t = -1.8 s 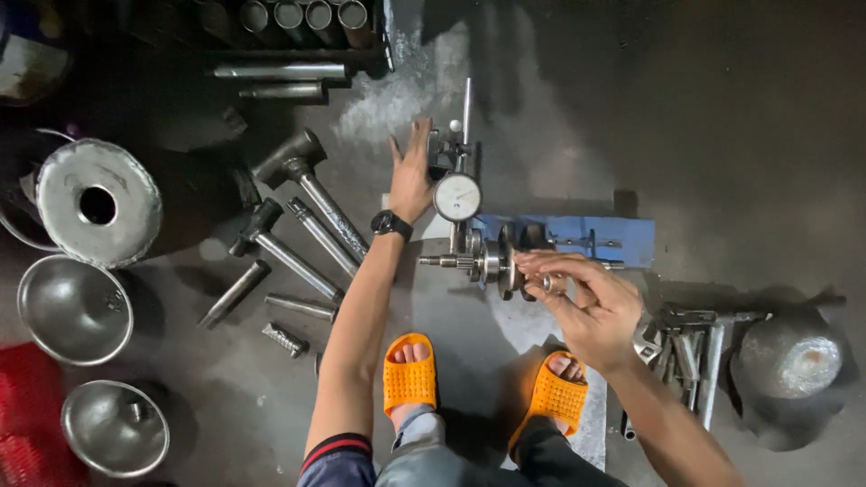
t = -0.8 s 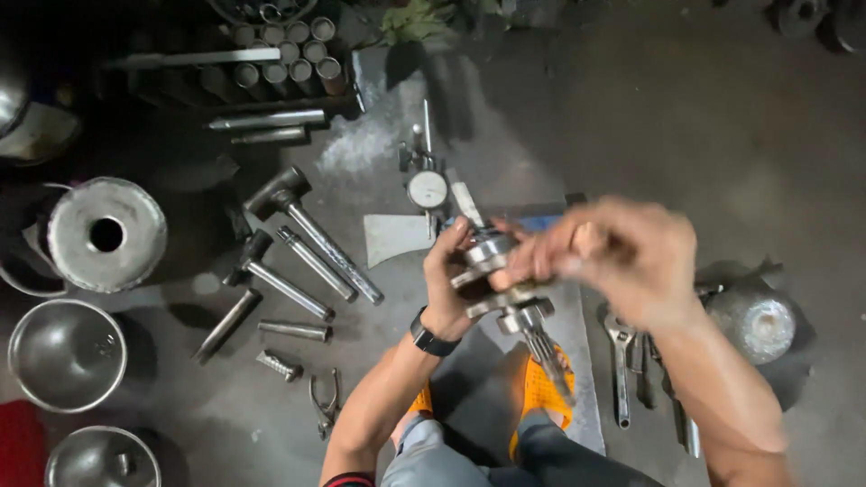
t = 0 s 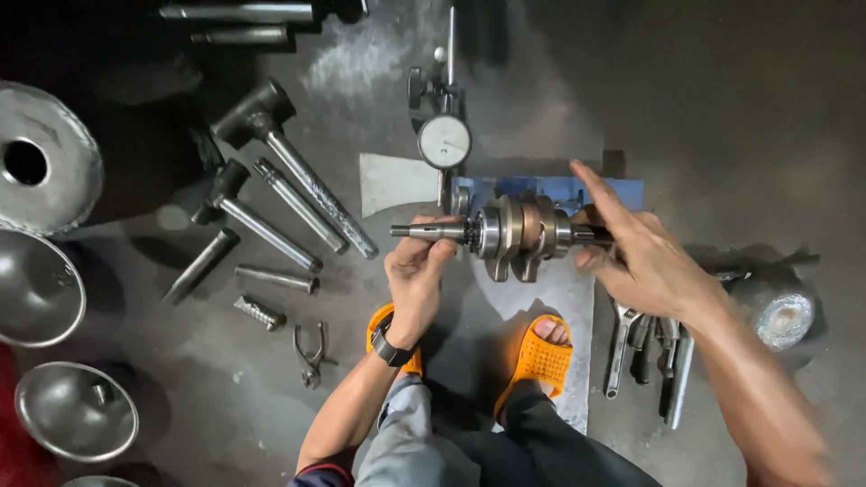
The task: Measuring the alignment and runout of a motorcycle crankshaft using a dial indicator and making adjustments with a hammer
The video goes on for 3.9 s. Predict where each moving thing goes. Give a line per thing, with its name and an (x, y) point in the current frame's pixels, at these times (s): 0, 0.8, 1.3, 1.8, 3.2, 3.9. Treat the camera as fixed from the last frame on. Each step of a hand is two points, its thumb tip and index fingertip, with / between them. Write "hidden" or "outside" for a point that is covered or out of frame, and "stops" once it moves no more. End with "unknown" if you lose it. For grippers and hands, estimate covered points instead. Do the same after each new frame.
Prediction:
motorcycle crankshaft with connecting rod: (518, 235) (509, 220) (512, 224) stops
left hand: (451, 242)/(458, 242) (453, 223)/(458, 222) (439, 139)/(402, 74) (429, 130)/(410, 72) stops
right hand: (574, 252)/(577, 163) (571, 216)/(563, 165) (569, 223)/(568, 219) (574, 216)/(574, 226) (582, 220)/(578, 233) (588, 217)/(573, 216)

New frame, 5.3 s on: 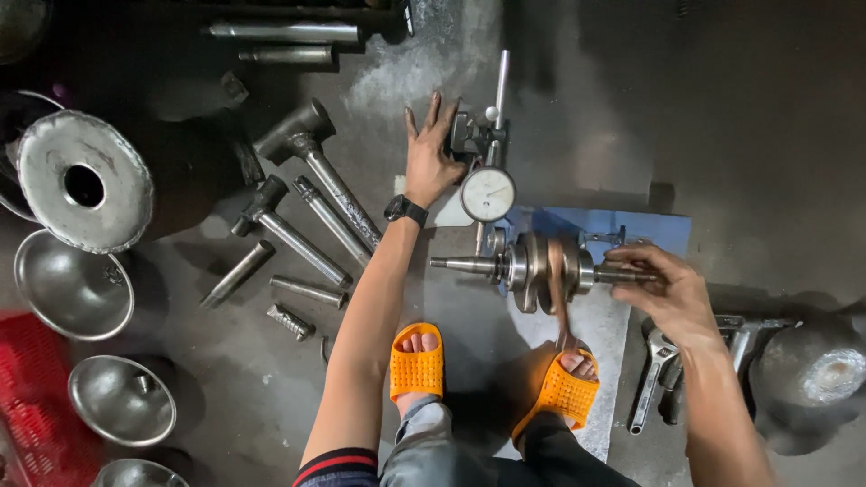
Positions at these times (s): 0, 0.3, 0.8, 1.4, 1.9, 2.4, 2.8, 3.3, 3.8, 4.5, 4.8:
right hand: (613, 298)/(615, 257) (634, 285)/(618, 269) (613, 297)/(615, 261) (625, 278)/(613, 264) (633, 278)/(613, 262) (618, 284)/(611, 277) (610, 303)/(612, 252) (625, 281)/(614, 257) (632, 276)/(615, 259) (629, 278)/(616, 270) (611, 288)/(610, 271)

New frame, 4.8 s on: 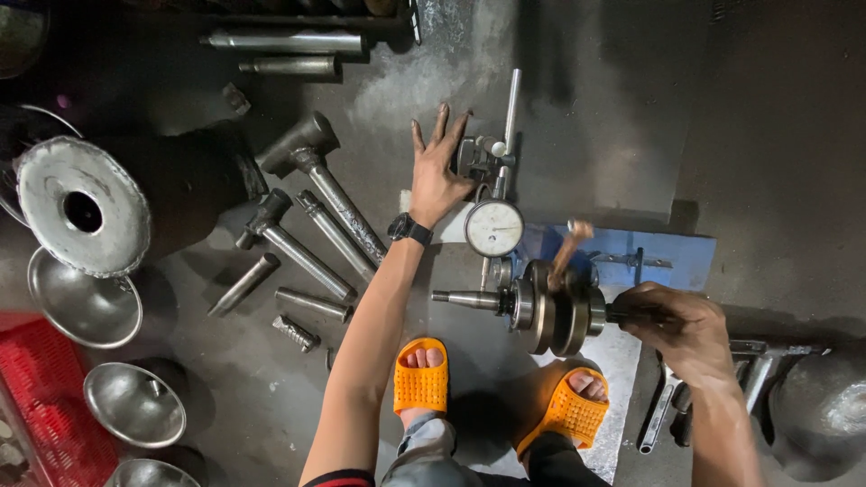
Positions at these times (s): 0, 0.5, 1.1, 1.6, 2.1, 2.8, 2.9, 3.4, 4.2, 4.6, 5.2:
left hand: (470, 179)/(466, 113) (470, 177)/(465, 112) (470, 177)/(464, 112) (472, 178)/(465, 113) (469, 179)/(466, 114) (467, 179)/(465, 114) (467, 179)/(465, 113) (470, 175)/(466, 113) (467, 179)/(466, 114) (479, 211)/(440, 156) (488, 307)/(486, 317)
right hand: (624, 325)/(624, 307) (637, 325)/(627, 291) (637, 316)/(627, 308) (628, 339)/(625, 290) (634, 317)/(626, 302) (639, 321)/(627, 290) (640, 320)/(624, 293) (618, 328)/(621, 308) (623, 325)/(620, 314) (636, 335)/(632, 286) (625, 331)/(626, 316)

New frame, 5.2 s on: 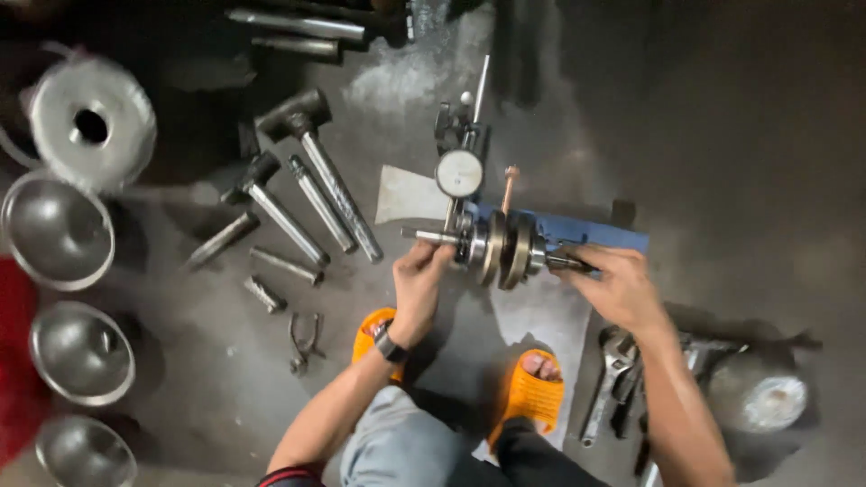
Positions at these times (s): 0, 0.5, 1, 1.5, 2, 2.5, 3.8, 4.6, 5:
motorcycle crankshaft with connecting rod: (505, 249) (403, 405) (204, 389) (190, 384) (188, 386) (188, 386) (188, 386) (206, 375) (210, 424)
short steel coil spring: (264, 294) (264, 294) (264, 294) (270, 301) (276, 309) (252, 414) (210, 388) (277, 295) (277, 295)
short steel chisel: (286, 265) (286, 265) (286, 265) (286, 265) (286, 265) (302, 273) (175, 368) (291, 271) (291, 271)
left hand: (449, 252)/(446, 263) (343, 412)/(336, 386) (195, 413)/(189, 407) (194, 402)/(187, 395) (273, 392)/(222, 391) (221, 441)/(204, 437) (157, 421)/(124, 425) (206, 393)/(216, 390) (152, 447)/(166, 420)
right hand: (559, 266)/(560, 253) (500, 395)/(481, 372) (238, 343)/(227, 341) (217, 348)/(198, 338) (247, 341)/(261, 327) (258, 276)/(249, 248) (135, 425)/(162, 419) (225, 360)/(190, 354) (277, 402)/(243, 370)

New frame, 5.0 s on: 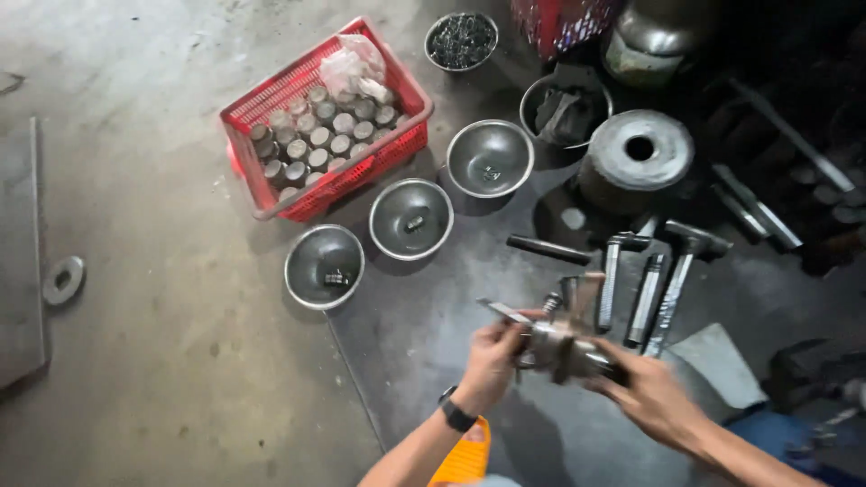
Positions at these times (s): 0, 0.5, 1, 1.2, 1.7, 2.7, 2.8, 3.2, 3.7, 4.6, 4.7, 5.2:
motorcycle crankshaft with connecting rod: (558, 348) outside outside outside outside outside outside outside outside outside outside outside
left hand: (524, 321)/(540, 315) outside outside outside (830, 447)/(824, 455) (814, 451)/(804, 442) (777, 455)/(774, 448) (744, 465)/(739, 464) (742, 462)/(738, 463) (711, 420)/(709, 423) (716, 393)/(717, 395) outside
right hand: (587, 383)/(581, 338) outside outside outside outside outside outside outside outside outside outside outside

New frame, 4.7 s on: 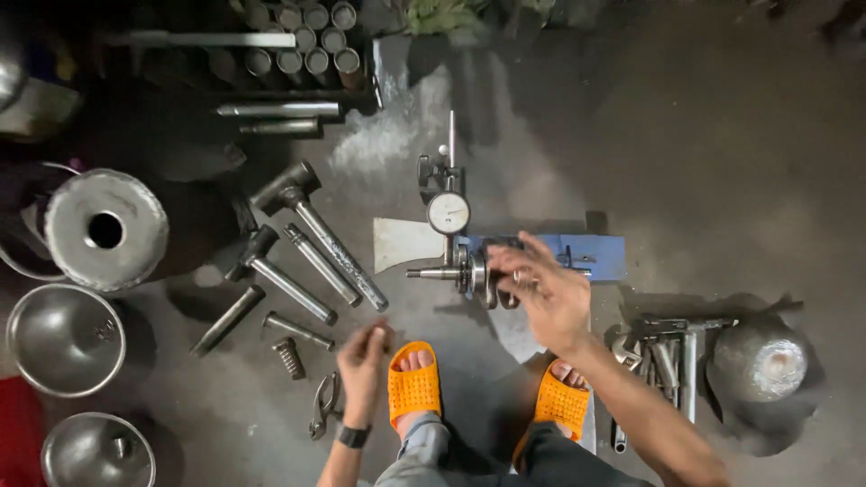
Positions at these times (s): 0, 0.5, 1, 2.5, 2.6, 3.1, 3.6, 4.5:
motorcycle crankshaft with connecting rod: (501, 277) (551, 382) (498, 302) (507, 277) stops
left hand: (381, 331)/(389, 321) (512, 247)/(583, 289) (427, 285)/(454, 248) (435, 311)/(441, 304) (440, 327)/(446, 320) (432, 211)/(408, 153) (422, 197)/(416, 147) (428, 196)/(417, 148)
right hand: (504, 274)/(500, 264) (636, 432)/(586, 378) (549, 367)/(545, 320) (577, 272)/(573, 273) (573, 268)/(570, 276) (568, 272)/(566, 275) (575, 282)/(569, 275) (578, 285)/(576, 277)

